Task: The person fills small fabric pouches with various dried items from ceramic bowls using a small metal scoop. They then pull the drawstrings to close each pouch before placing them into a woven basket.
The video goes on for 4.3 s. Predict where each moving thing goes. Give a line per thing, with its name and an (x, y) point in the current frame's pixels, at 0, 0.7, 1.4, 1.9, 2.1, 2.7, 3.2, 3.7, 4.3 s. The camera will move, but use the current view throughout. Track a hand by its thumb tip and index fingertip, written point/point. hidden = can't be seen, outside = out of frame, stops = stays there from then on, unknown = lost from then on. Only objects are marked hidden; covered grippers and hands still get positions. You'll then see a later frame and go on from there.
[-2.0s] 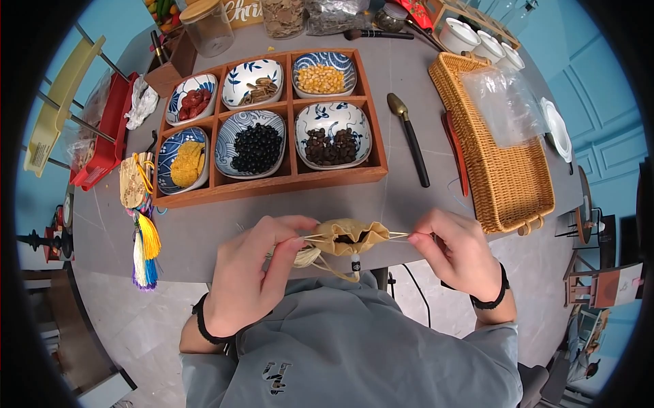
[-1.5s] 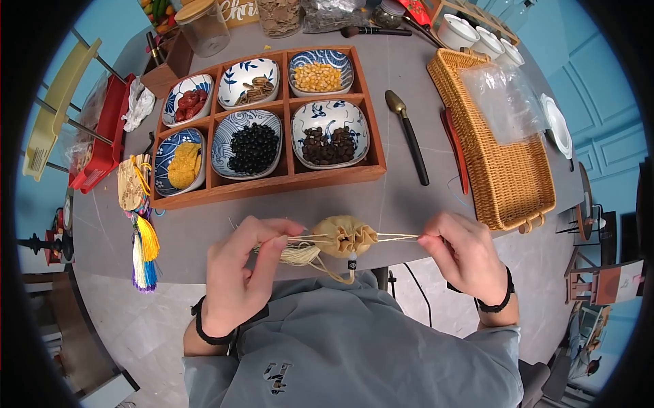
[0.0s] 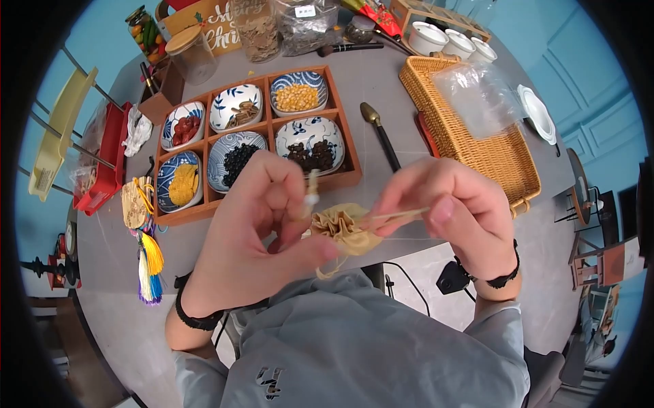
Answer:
pale gold pouch with cream tassel: (345, 228) (357, 213) (521, 66) (527, 126) (522, 165) (520, 168) (511, 163) (520, 181) (520, 181)
left hand: (329, 238)/(312, 204) (341, 195)/(333, 190) (333, 172)/(303, 91) (303, 275)/(289, 229) (290, 282)/(273, 241) (259, 284)/(240, 244) (180, 287)/(175, 272) (117, 211)/(110, 189) (111, 205)/(104, 200)
right hand: (432, 205)/(421, 223) (358, 255)/(355, 159) (520, 82)/(491, 31) (527, 129)/(517, 111) (521, 166)/(519, 153) (511, 173)/(518, 148) (513, 171)/(517, 151) (534, 144)/(543, 122) (394, 223)/(388, 172)

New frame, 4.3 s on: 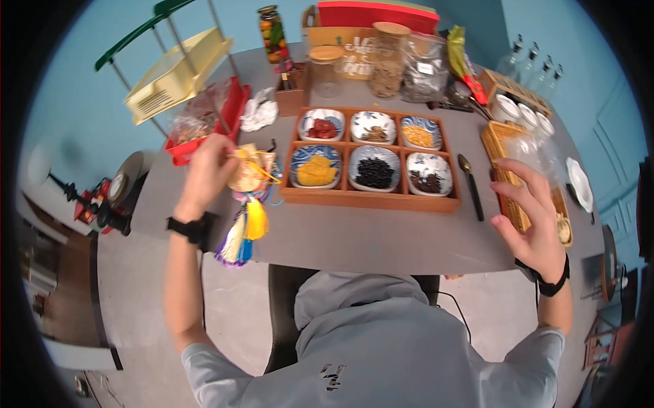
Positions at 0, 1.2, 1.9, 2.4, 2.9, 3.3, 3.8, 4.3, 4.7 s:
tan pouch with yellow tassel: (250, 169) (377, 264) (308, 236) (338, 224) (343, 226) (336, 226) (316, 210) (332, 190) (344, 189)
metal scoop with black handle: (472, 186) (472, 186) (471, 181) (485, 117) (406, 144) (405, 159) (394, 167) (415, 141) (372, 137)
left hand: (232, 160)/(228, 152) (407, 288)/(398, 210) (347, 255)/(320, 205) (364, 244)/(345, 200) (366, 241)/(349, 194) (358, 234)/(342, 188) (346, 213)/(327, 161) (346, 194)/(335, 147) (357, 191)/(347, 147)
right hand: (498, 220)/(501, 188) (420, 268)/(412, 259) (479, 204)/(482, 187) (504, 139)/(503, 129) (432, 150)/(430, 140) (430, 162)/(429, 153) (420, 157)/(417, 156) (444, 123)/(442, 128) (419, 134)/(410, 111)

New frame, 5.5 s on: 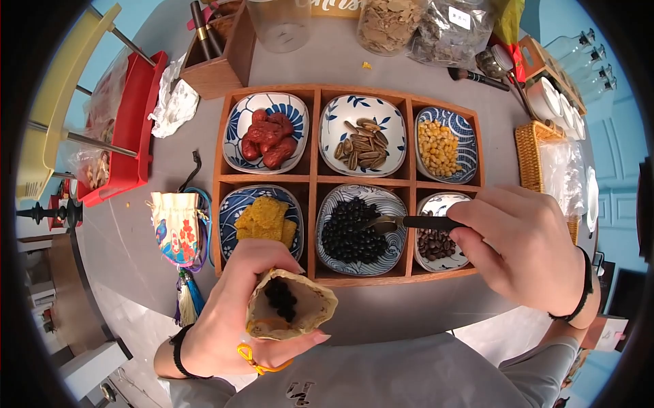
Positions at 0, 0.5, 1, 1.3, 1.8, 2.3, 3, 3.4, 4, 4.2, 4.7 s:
tan pouch with yellow tassel: (289, 305) (281, 294) (298, 283) (302, 285) (291, 302) (281, 299) (293, 285) (289, 285) (283, 289) (284, 290) (275, 293)
metal scoop with black handle: (414, 221) (401, 232) (444, 222) (374, 302) (404, 197) (400, 236) (451, 222) (412, 291) (409, 227) (420, 206) (401, 240)
left hand: (317, 334)/(294, 264) (311, 326)/(283, 258) (319, 320)/(298, 246) (328, 325)/(308, 247) (317, 331)/(295, 260) (311, 328)/(285, 259) (313, 322)/(294, 246) (320, 324)/(301, 248) (310, 325)/(286, 252) (310, 326)/(288, 253) (305, 327)/(277, 255)
right hand: (468, 236)/(466, 221) (447, 230)/(446, 221) (512, 225)/(507, 210) (470, 317)/(490, 280) (461, 216)/(458, 198) (448, 240)/(450, 231) (515, 223)/(512, 221) (501, 300)/(515, 270) (467, 243)/(460, 219) (474, 237)/(471, 212) (450, 249)/(452, 240)

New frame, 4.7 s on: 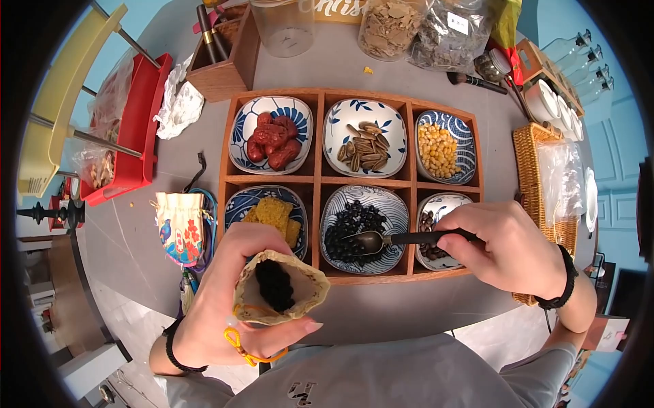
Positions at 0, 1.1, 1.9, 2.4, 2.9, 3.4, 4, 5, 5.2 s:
tan pouch with yellow tassel: (280, 289) (297, 290) (292, 298) (288, 300) (290, 295) (301, 290) (292, 294) (284, 328) (278, 339)
metal scoop with black handle: (403, 239) (417, 286) (418, 211) (415, 238) (403, 224) (452, 233) (451, 245) (434, 200) (433, 224)
left hand: (309, 323)/(283, 252) (324, 324)/(308, 254) (315, 330)/(298, 260) (314, 330)/(293, 264) (313, 329)/(292, 260) (323, 333)/(298, 257) (316, 338)/(294, 261) (311, 363)/(297, 281) (298, 365)/(282, 300)
right hand: (450, 246)/(452, 237) (485, 302)/(503, 263) (477, 234)/(470, 210) (462, 248)/(464, 240) (447, 223)/(441, 218) (519, 234)/(513, 230) (521, 275)/(530, 251) (495, 219)/(495, 192) (496, 240)/(495, 218)

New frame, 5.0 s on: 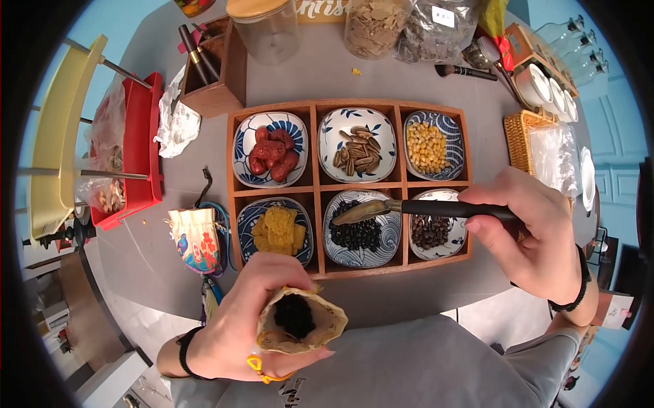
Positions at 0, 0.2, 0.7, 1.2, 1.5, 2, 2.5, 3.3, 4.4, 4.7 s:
tan pouch with yellow tassel: (299, 320) (295, 329) (285, 325) (284, 322) (281, 319) (296, 297) (298, 307) (329, 315) (324, 318) (332, 323)
metal scoop with black handle: (417, 207) (417, 227) (402, 211) (395, 222) (407, 215) (411, 234) (399, 222) (413, 244) (436, 197) (487, 160)
left hand: (323, 347)/(306, 283) (313, 349)/(296, 299) (306, 354)/(287, 299) (302, 355)/(289, 296) (296, 354)/(290, 293) (333, 335)/(301, 260) (336, 337)/(299, 278) (345, 335)/(325, 297) (336, 337)/(320, 301) (342, 340)/(329, 308)
right hand: (472, 222)/(472, 199) (473, 240)/(471, 222) (444, 231)/(443, 215) (441, 236)/(437, 220) (448, 234)/(449, 217) (451, 240)/(454, 231) (439, 218)/(438, 211) (451, 244)/(454, 238) (472, 227)/(483, 215) (481, 202)/(494, 199)

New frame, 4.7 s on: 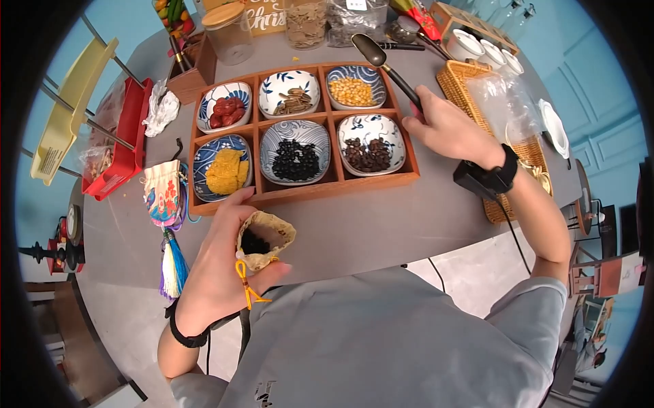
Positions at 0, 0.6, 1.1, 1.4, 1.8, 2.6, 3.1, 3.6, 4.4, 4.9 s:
tan pouch with yellow tassel: (265, 240) (271, 243) (297, 292) (300, 300) (294, 311) (259, 281) (248, 254) (256, 237) (245, 247) (236, 246)
metal scoop with black handle: (396, 79) (383, 70) (406, 89) (414, 97) (436, 104) (354, 184) (341, 188) (367, 167) (331, 155) (331, 179)
wooden compartment tray with six bowls: (296, 126) (294, 128) (316, 153) (321, 158) (323, 164) (300, 153) stops
left hand: (282, 272)/(258, 215) (293, 274)/(268, 223) (315, 318)/(290, 263) (317, 323)/(297, 274) (313, 326)/(289, 273) (296, 312)/(263, 246) (275, 276)/(240, 221) (277, 267)/(246, 210) (272, 275)/(241, 214) (268, 274)/(235, 214)
right hand: (406, 117)/(421, 115) (392, 119)/(407, 112) (415, 139)/(429, 131) (423, 149)/(437, 140) (435, 143)/(453, 144) (398, 191)/(393, 178) (377, 183)/(380, 180) (415, 161)/(413, 155) (387, 170)/(363, 147) (370, 170)/(364, 164)

